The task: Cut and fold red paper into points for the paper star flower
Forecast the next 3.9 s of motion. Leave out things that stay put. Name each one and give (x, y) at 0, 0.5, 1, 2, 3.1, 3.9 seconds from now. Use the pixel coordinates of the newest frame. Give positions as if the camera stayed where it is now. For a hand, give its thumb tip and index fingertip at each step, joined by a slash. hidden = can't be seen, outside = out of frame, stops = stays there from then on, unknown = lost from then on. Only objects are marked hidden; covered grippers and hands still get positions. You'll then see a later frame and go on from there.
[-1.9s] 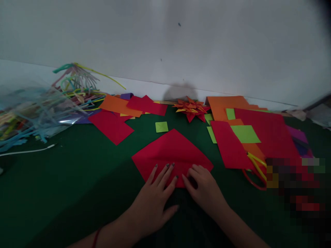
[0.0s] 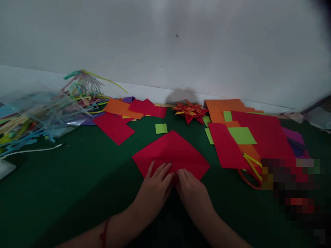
large red paper sheet: (171, 160) (171, 160) (171, 161) (169, 172) (179, 157) (173, 161)
left hand: (171, 183)/(175, 175) (150, 184)/(158, 178) (143, 177)/(151, 177) (167, 203)/(177, 197) (145, 176)/(157, 166) (149, 175)/(157, 167)
right hand: (183, 181)/(177, 179) (183, 181)/(177, 177) (183, 182)/(176, 178) (199, 170)/(195, 155) (225, 157)/(219, 145) (195, 182)/(189, 180)

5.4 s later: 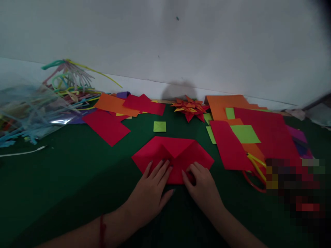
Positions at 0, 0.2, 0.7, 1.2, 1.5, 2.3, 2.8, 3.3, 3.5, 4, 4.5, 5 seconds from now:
left hand: (173, 191)/(175, 168) (173, 190)/(175, 168) (174, 191)/(179, 170) (174, 191)/(181, 172) (174, 192)/(181, 171) (177, 184)/(181, 170) (172, 185)/(180, 174) (143, 185)/(155, 176) (161, 173)/(167, 154) (176, 164)/(175, 149) (166, 156)/(164, 143) (167, 156)/(166, 143)
right hand: (186, 172)/(188, 177) (186, 173)/(188, 177) (186, 173)/(187, 176) (186, 172)/(187, 177) (186, 172)/(188, 176) (193, 183)/(190, 179) (192, 185)/(189, 180) (192, 186)/(191, 186) (192, 186)/(192, 186) (191, 170)/(185, 162) (175, 147)/(176, 136) (179, 144)/(178, 134)

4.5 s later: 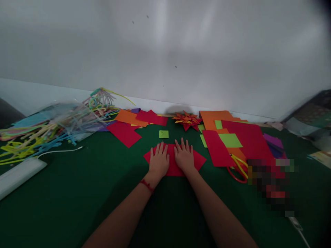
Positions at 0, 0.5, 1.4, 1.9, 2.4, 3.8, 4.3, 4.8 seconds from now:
left hand: (169, 154)/(168, 145) (170, 155)/(169, 145) (168, 175)/(173, 172) (167, 173)/(175, 168) (166, 170)/(174, 168) (169, 168)/(172, 166) (170, 160)/(168, 166) (169, 160)/(167, 162)
right hand: (176, 148)/(177, 140) (179, 145)/(178, 138) (186, 177)/(179, 167) (190, 173)/(180, 166) (188, 172)/(182, 168) (186, 168)/(184, 166) (185, 161)/(186, 166) (185, 161)/(187, 160)

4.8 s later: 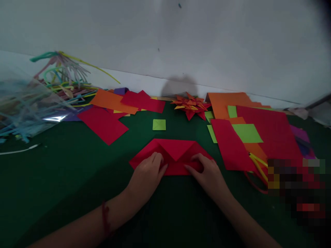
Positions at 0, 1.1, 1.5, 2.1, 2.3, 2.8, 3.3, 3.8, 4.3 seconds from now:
left hand: (165, 165)/(162, 166) (183, 198)/(184, 169) (184, 202)/(183, 170) (183, 207)/(186, 174) unknown
right hand: (187, 165)/(190, 162) (188, 164)/(191, 162) (190, 165)/(190, 162) (193, 168)/(192, 161) (189, 170)/(183, 157) (189, 169)/(187, 151) stops

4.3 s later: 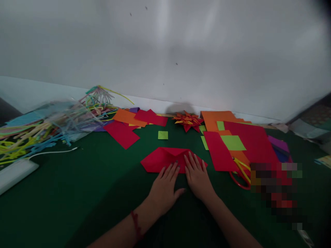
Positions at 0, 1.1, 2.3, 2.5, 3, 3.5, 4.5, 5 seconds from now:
large red paper sheet: (173, 161) (172, 161) (172, 171) (176, 164) (175, 165) (170, 165) (174, 169) (172, 171)
right hand: (186, 169)/(184, 156) (182, 169)/(188, 155) (195, 162)/(197, 154) (195, 164)/(194, 156) (188, 173)/(183, 164) (191, 179)/(185, 178) (186, 182)/(182, 175) (186, 183)/(181, 180)

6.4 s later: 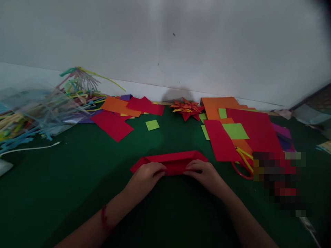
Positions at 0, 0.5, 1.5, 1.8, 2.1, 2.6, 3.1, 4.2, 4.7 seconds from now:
left hand: (163, 171)/(167, 171) (163, 166)/(163, 168) (164, 173)/(163, 166) (163, 180)/(166, 180) (163, 183)/(161, 182) (164, 173)/(162, 175) (163, 174)/(169, 166) (166, 166)/(163, 165) (163, 167)/(165, 164)
right hand: (185, 172)/(184, 172) (185, 167)/(185, 163) (187, 167)/(187, 165) (188, 180)/(191, 180) (188, 174)/(190, 176) (188, 170)/(189, 171) (186, 175)/(182, 170) (183, 170)/(185, 171) (181, 165)/(188, 168)

